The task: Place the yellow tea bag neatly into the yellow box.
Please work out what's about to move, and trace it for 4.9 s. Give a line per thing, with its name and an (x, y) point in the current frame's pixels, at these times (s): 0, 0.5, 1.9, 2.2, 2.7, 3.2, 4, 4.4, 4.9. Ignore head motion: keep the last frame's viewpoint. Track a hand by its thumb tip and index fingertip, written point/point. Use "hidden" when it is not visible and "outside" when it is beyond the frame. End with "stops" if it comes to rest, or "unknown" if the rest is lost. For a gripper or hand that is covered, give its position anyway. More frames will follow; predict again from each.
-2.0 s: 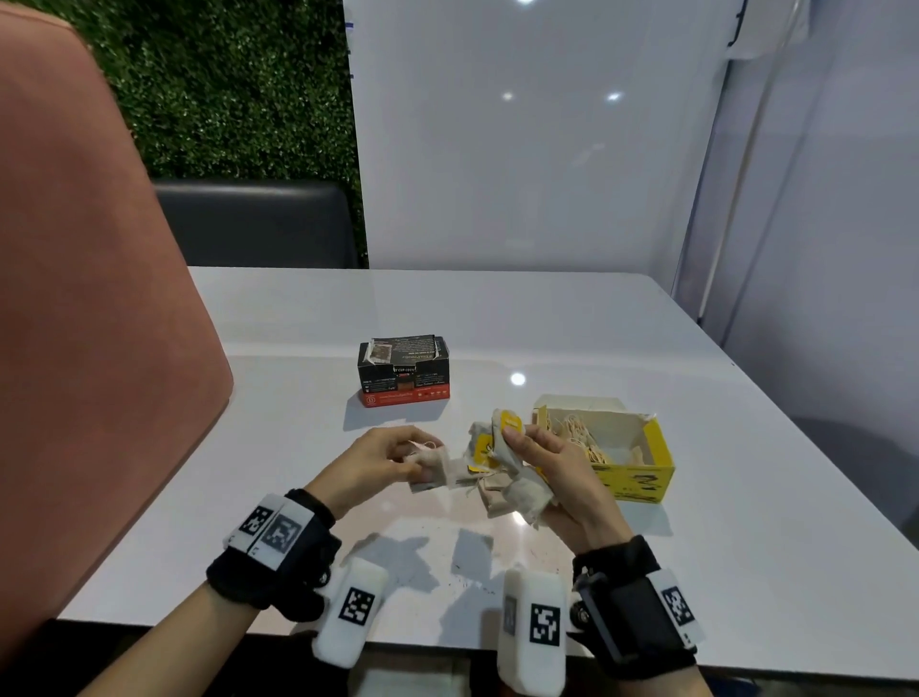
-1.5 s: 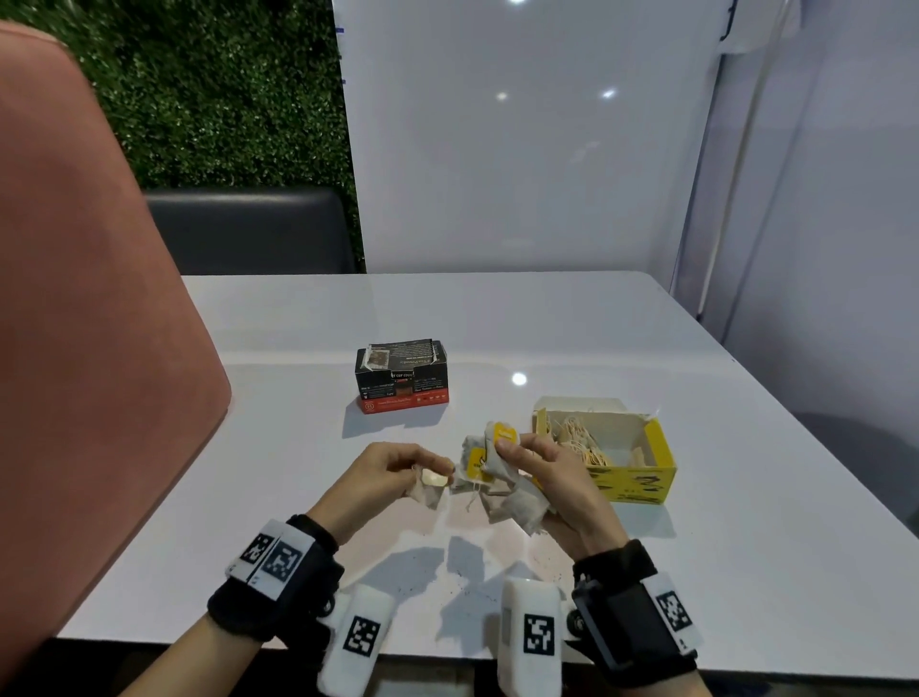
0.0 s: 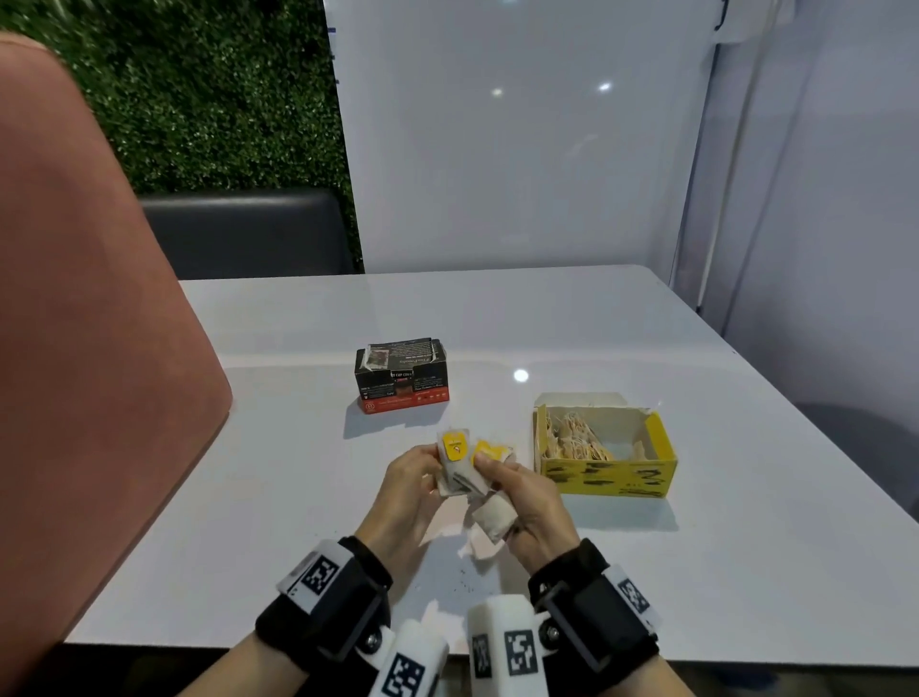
stack of yellow-tagged tea bags: (454, 460) (437, 476) (407, 434) (397, 431) (414, 496) (440, 466) (442, 470) (434, 474) (462, 489)
bunch of yellow-tagged tea bags: (492, 483) (491, 470) (426, 475) (435, 470) (466, 453) hidden hidden hidden hidden
left hand: (449, 468)/(480, 456) (428, 465)/(436, 446) (416, 419)/(439, 424) (405, 420)/(428, 424) (420, 496)/(427, 490) (438, 492)/(447, 459) (429, 446)/(455, 450) (432, 472)/(449, 464) (464, 477)/(474, 470)
right hand: (472, 457)/(472, 459) (480, 446)/(491, 457) (418, 494)/(424, 463) (418, 490)/(415, 480) (478, 451)/(475, 461) (447, 446)/(460, 452) (443, 443)/(445, 441) (466, 458)/(458, 450) (454, 448)/(442, 429)

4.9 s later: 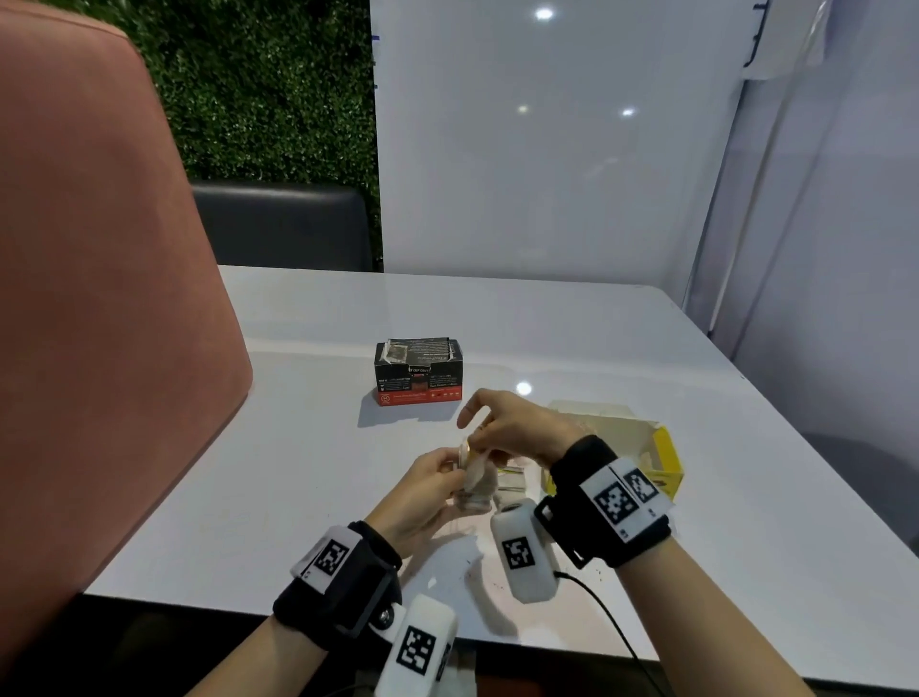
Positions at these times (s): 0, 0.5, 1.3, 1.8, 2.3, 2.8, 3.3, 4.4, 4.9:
yellow tea box: (629, 448) (629, 448) (629, 448) (629, 448) (629, 448) (629, 448) (629, 448) (612, 454) (605, 454)
stack of yellow-tagged tea bags: (475, 481) (488, 491) (477, 481) (467, 478) (462, 477) (483, 462) (562, 415) (631, 443) (626, 448)
left hand: (478, 470)/(488, 465) (484, 488)/(501, 475) (472, 479)/(495, 472) (464, 480)/(488, 470) (467, 470)/(474, 458) (485, 478)/(422, 399) (563, 438)/(505, 355) (544, 449)/(542, 426) (546, 457)/(552, 445)
right hand: (471, 441)/(460, 422) (485, 455)/(463, 433) (475, 446)/(477, 440) (467, 467)/(453, 454) (482, 450)/(474, 445) (484, 469)/(467, 437) (559, 425)/(540, 407) (653, 425)/(621, 412) (657, 428)/(635, 409)

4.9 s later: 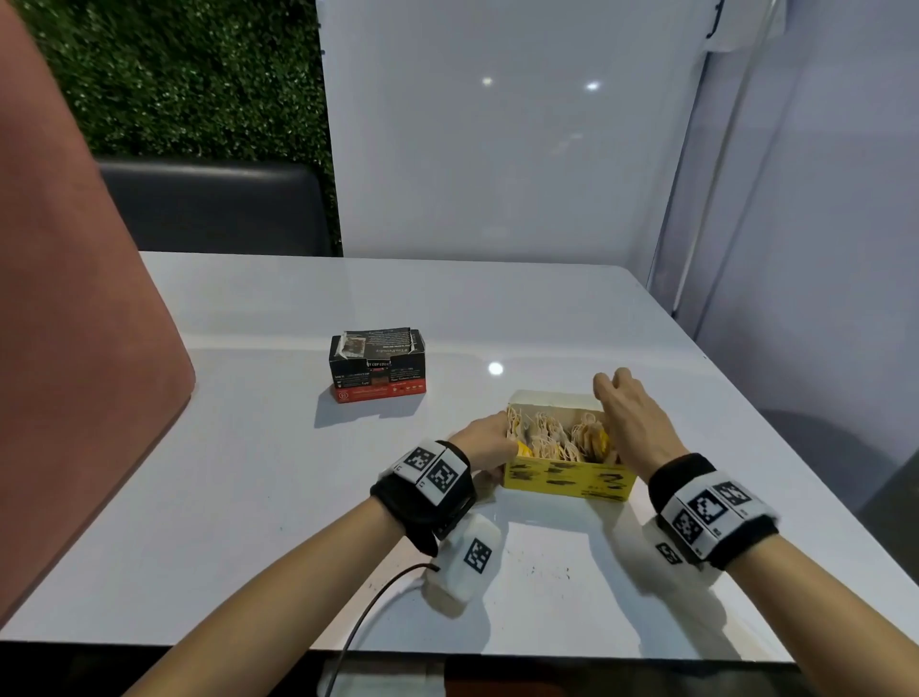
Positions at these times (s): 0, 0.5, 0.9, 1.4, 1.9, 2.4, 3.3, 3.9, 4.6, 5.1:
stack of yellow-tagged tea bags: hidden hidden hidden (464, 464) (461, 449) (442, 466) (437, 461) (442, 444) (459, 453) (461, 438)
left hand: (511, 450)/(518, 437) (505, 453)/(526, 438) (520, 449)/(517, 382) (434, 419)/(438, 399) (447, 470)/(480, 432) (438, 492)/(444, 463) (421, 435)/(430, 450) (405, 450)/(406, 443) (432, 452)/(442, 443) (423, 467)/(423, 423)
right hand: (623, 417)/(601, 398) (587, 428)/(580, 416) (608, 428)/(592, 412) (572, 408)/(557, 412) (457, 477)/(466, 443) (453, 488)/(458, 473) (456, 447)/(446, 456) (472, 452)/(468, 449) (468, 452)/(461, 442) (477, 431)/(473, 426)

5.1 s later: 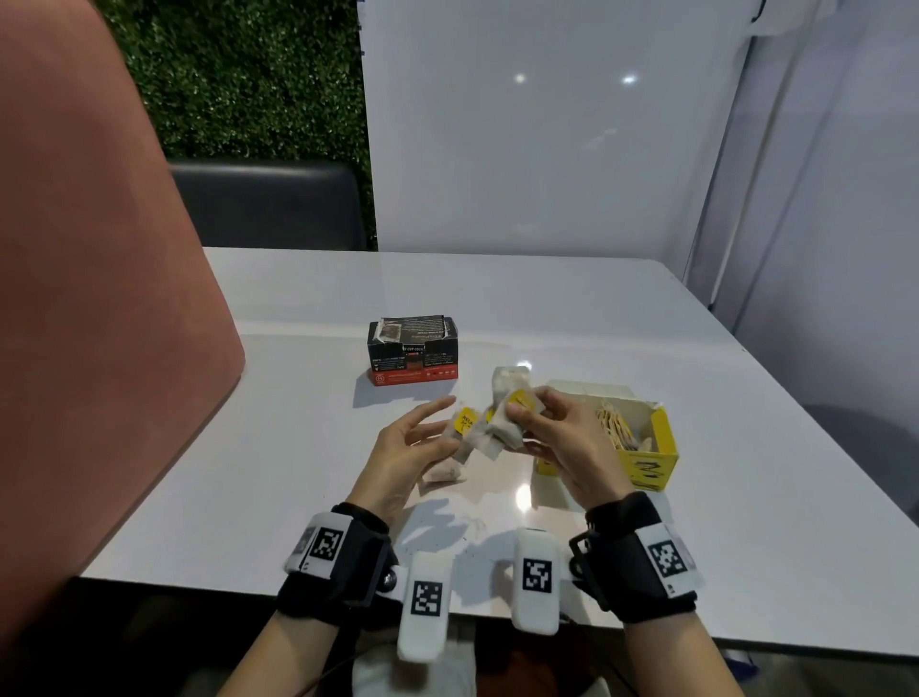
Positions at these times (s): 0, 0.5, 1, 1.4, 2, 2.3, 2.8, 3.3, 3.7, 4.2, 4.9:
stack of yellow-tagged tea bags: (494, 414) (473, 423) (465, 423) (457, 432) (456, 443) (453, 450) (450, 446) (437, 445) (420, 440) (369, 419) (435, 445)
single tea bag: (442, 473) (442, 473) (442, 473) (442, 473) (442, 473) (442, 473) (442, 473) (442, 473) (442, 473) (432, 472) (466, 397)
left hand: (457, 442)/(457, 400) (454, 421)/(483, 430) (442, 408)/(475, 412) (433, 420)/(460, 429) (439, 410)/(470, 425) (436, 411)/(476, 441) (435, 400)/(479, 435) (431, 405)/(463, 422) (429, 410)/(448, 422) (370, 423)/(386, 418) (436, 450)/(429, 407)
right hand: (509, 407)/(505, 404) (474, 414)/(476, 409) (468, 415)/(472, 405) (472, 411)/(490, 389) (452, 425)/(451, 401) (468, 444)/(459, 434) (452, 450)/(444, 434) (446, 426)/(450, 429) (433, 426)/(431, 428) (424, 464)/(418, 447) (470, 383)/(468, 387)

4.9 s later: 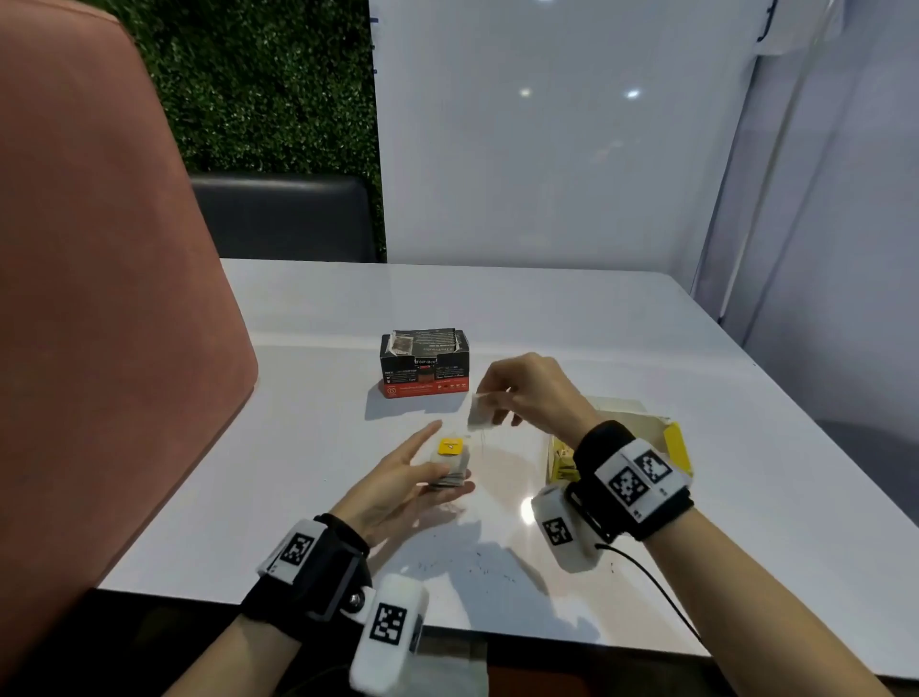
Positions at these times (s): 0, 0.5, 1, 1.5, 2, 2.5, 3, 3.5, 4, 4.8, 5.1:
yellow tea box: (623, 446) (623, 446) (623, 446) (623, 446) (621, 457) (560, 490) (556, 490) (557, 485) (549, 487) stops
stack of yellow-tagged tea bags: (449, 460) (463, 434) (468, 437) (559, 393) (641, 402) (616, 428) (628, 525) (636, 514) (584, 497) hidden hidden
left hand: (451, 466)/(443, 421) (468, 455)/(484, 447) (469, 438)/(483, 437) (553, 413)/(514, 358) (566, 461)/(562, 456) (533, 459)/(569, 463) (532, 515)/(580, 512) (519, 518)/(538, 515) (521, 517)/(522, 509) (493, 455)/(470, 458) (457, 448)/(448, 464)
right hand: (485, 398)/(483, 402) (471, 456)/(462, 442) (511, 438)/(482, 405) (546, 417)/(535, 389) (655, 404)/(624, 401) (621, 436)/(598, 424) (633, 535)/(603, 524) (663, 503)/(617, 521) (586, 498)/(553, 493) (600, 484)/(590, 499) (612, 493)/(599, 511)

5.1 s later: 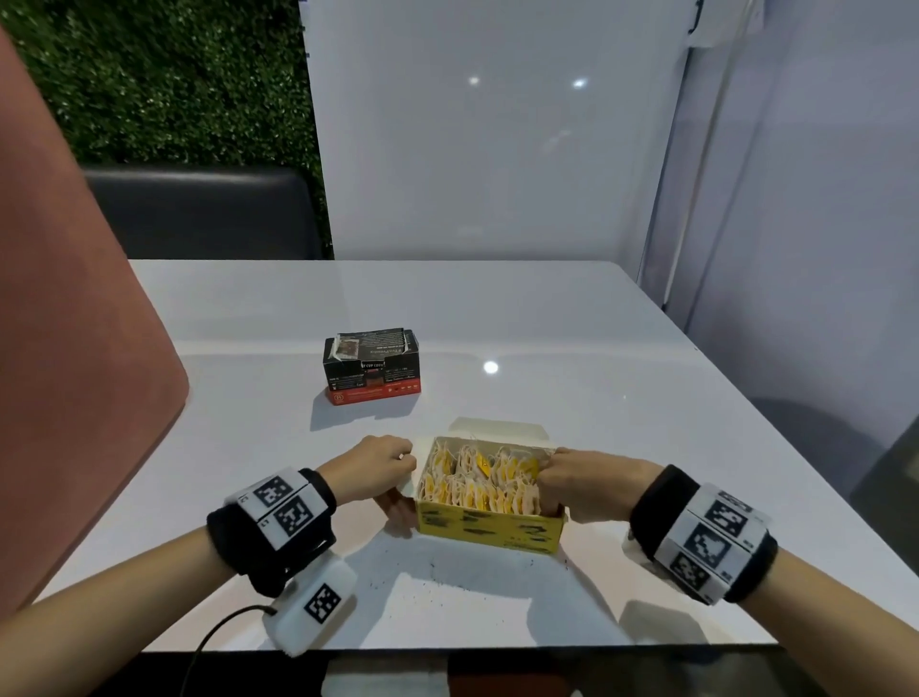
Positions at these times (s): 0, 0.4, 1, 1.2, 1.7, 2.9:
yellow tea box: (491, 493) (492, 494) (468, 481) (467, 478) (470, 477) (442, 411)
black and red tea box: (372, 365) (372, 365) (372, 365) (372, 365) (372, 365) (450, 358)
left hand: (407, 456)/(397, 474) (424, 526)/(415, 471) (422, 513)/(416, 454) (416, 509)/(410, 457) (423, 508)/(429, 421) (405, 373)/(424, 351)
right hand: (564, 491)/(552, 509) (564, 435)/(555, 431) (522, 423)/(505, 420) (521, 461)/(504, 450) (505, 488)/(486, 467) (472, 415)/(431, 401)

